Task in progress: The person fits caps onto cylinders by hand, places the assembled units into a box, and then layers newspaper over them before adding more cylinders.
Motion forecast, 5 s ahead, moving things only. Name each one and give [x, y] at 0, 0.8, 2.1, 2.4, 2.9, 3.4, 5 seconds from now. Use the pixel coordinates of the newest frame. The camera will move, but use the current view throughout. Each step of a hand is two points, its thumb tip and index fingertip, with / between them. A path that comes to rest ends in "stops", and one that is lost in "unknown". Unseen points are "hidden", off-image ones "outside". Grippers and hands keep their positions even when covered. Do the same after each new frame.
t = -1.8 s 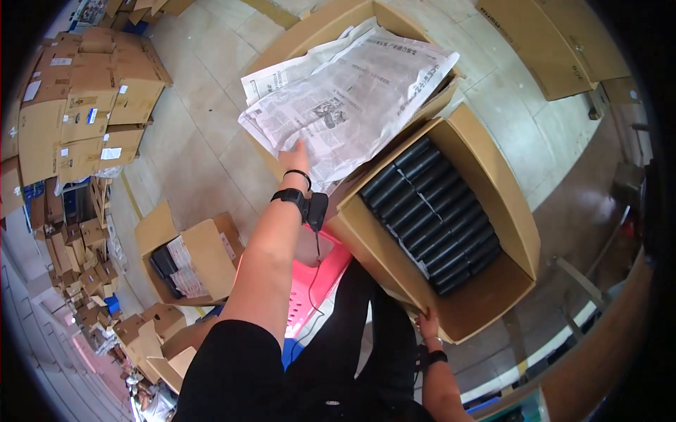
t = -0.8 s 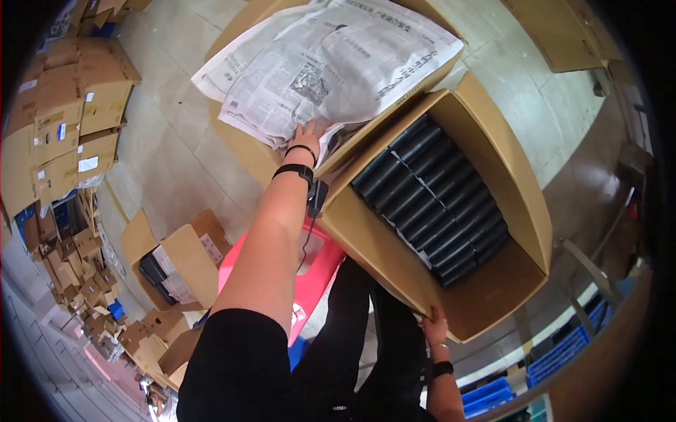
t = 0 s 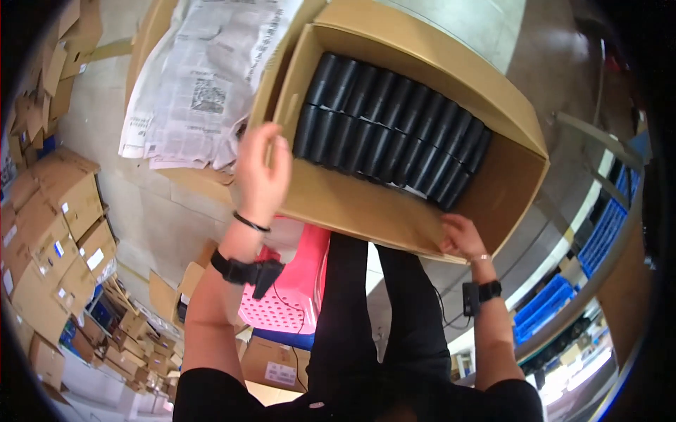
bunch of black cylinders: [359, 148] [358, 153] [365, 158] [368, 160] [368, 161] [379, 167] [415, 153]
left hand: [283, 139]/[277, 127] [310, 125]/[290, 120] [345, 143]/[338, 134] [350, 146]/[334, 128] [355, 150]/[344, 132] [365, 156]/[356, 137] [399, 141]/[390, 117]
right hand: [445, 226]/[443, 218] [416, 162]/[436, 161] [403, 166]/[409, 155] [400, 168]/[400, 156] [394, 163]/[388, 153] [406, 173]/[394, 160] [449, 164]/[436, 143]

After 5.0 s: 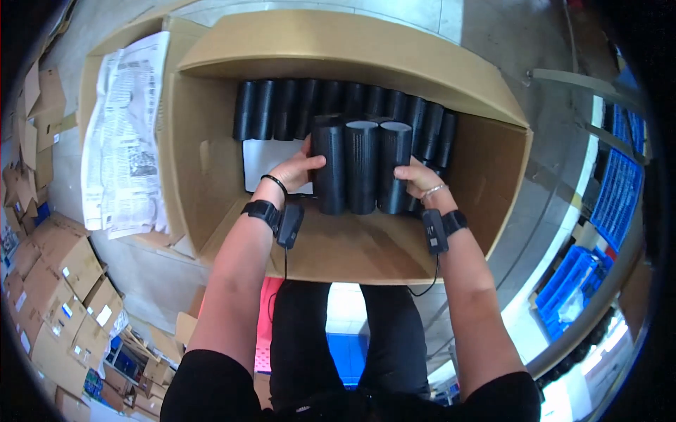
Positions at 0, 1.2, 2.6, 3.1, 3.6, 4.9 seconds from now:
bunch of black cylinders: [361, 166] [372, 318] [524, 385] [520, 383] [510, 365] [520, 394]
black cylinder: hidden hidden [535, 388] [541, 390] [544, 389] outside
left hand: [324, 161]/[321, 133] [316, 358]/[313, 245] [535, 403]/[555, 367] [540, 395]/[557, 371] [551, 383]/[569, 373] outside
right hand: [392, 173]/[380, 148] [437, 364]/[406, 293] [515, 401]/[516, 388] [504, 398]/[497, 387] [496, 390]/[493, 388] outside

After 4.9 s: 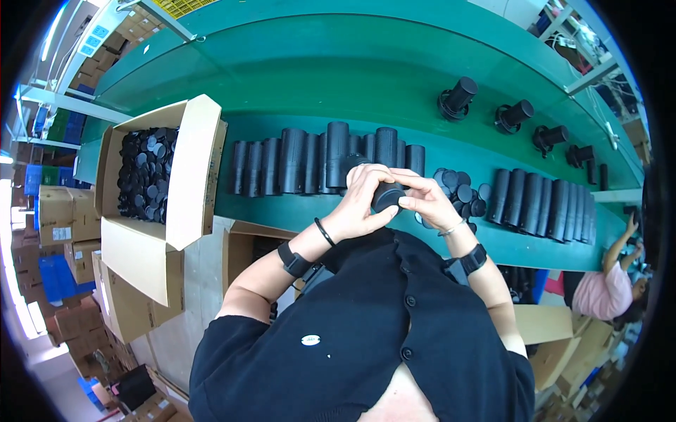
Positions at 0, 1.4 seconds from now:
black cylinder: [372, 181] [398, 146]
left hand: [394, 211]/[392, 180] [406, 152]/[411, 147]
right hand: [402, 200]/[390, 175] [417, 190]/[431, 158]

